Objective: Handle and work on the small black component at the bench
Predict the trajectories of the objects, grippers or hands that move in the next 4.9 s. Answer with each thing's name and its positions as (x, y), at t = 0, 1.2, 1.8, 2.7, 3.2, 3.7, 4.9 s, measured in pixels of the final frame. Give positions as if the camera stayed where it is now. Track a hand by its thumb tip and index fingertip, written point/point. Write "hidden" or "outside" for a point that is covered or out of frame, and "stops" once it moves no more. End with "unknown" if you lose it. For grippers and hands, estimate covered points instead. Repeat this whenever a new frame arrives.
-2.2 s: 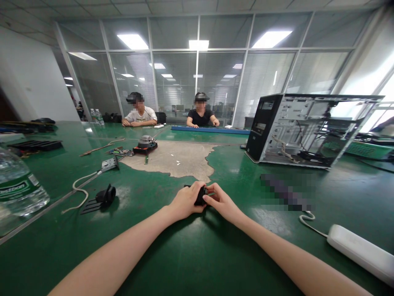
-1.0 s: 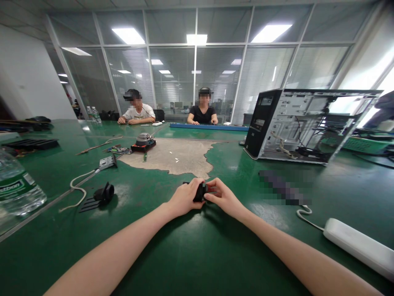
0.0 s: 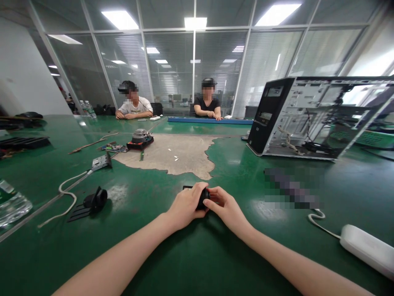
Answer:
right hand: (205, 202)/(206, 195) (209, 197)/(208, 193) (210, 198)/(209, 193) (213, 200)/(210, 191) (212, 205)/(211, 195) (211, 202)/(209, 191) (211, 208)/(212, 199)

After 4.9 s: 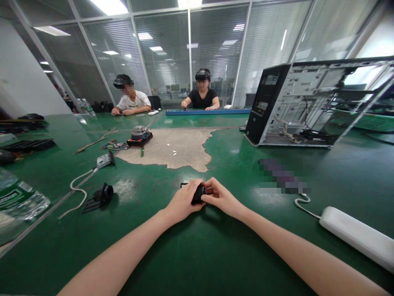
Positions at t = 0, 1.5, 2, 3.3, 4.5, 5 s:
small black plastic component: (197, 194) (197, 188) stops
left hand: (202, 204)/(205, 183) (202, 196)/(204, 178) (200, 195)/(203, 178) (200, 196)/(202, 179) (195, 195)/(201, 174) (201, 194)/(203, 175)
right hand: (203, 198)/(204, 190) (201, 187)/(201, 182) (200, 187)/(201, 181) (200, 190)/(201, 182) (200, 190)/(199, 180) (201, 185)/(201, 179)

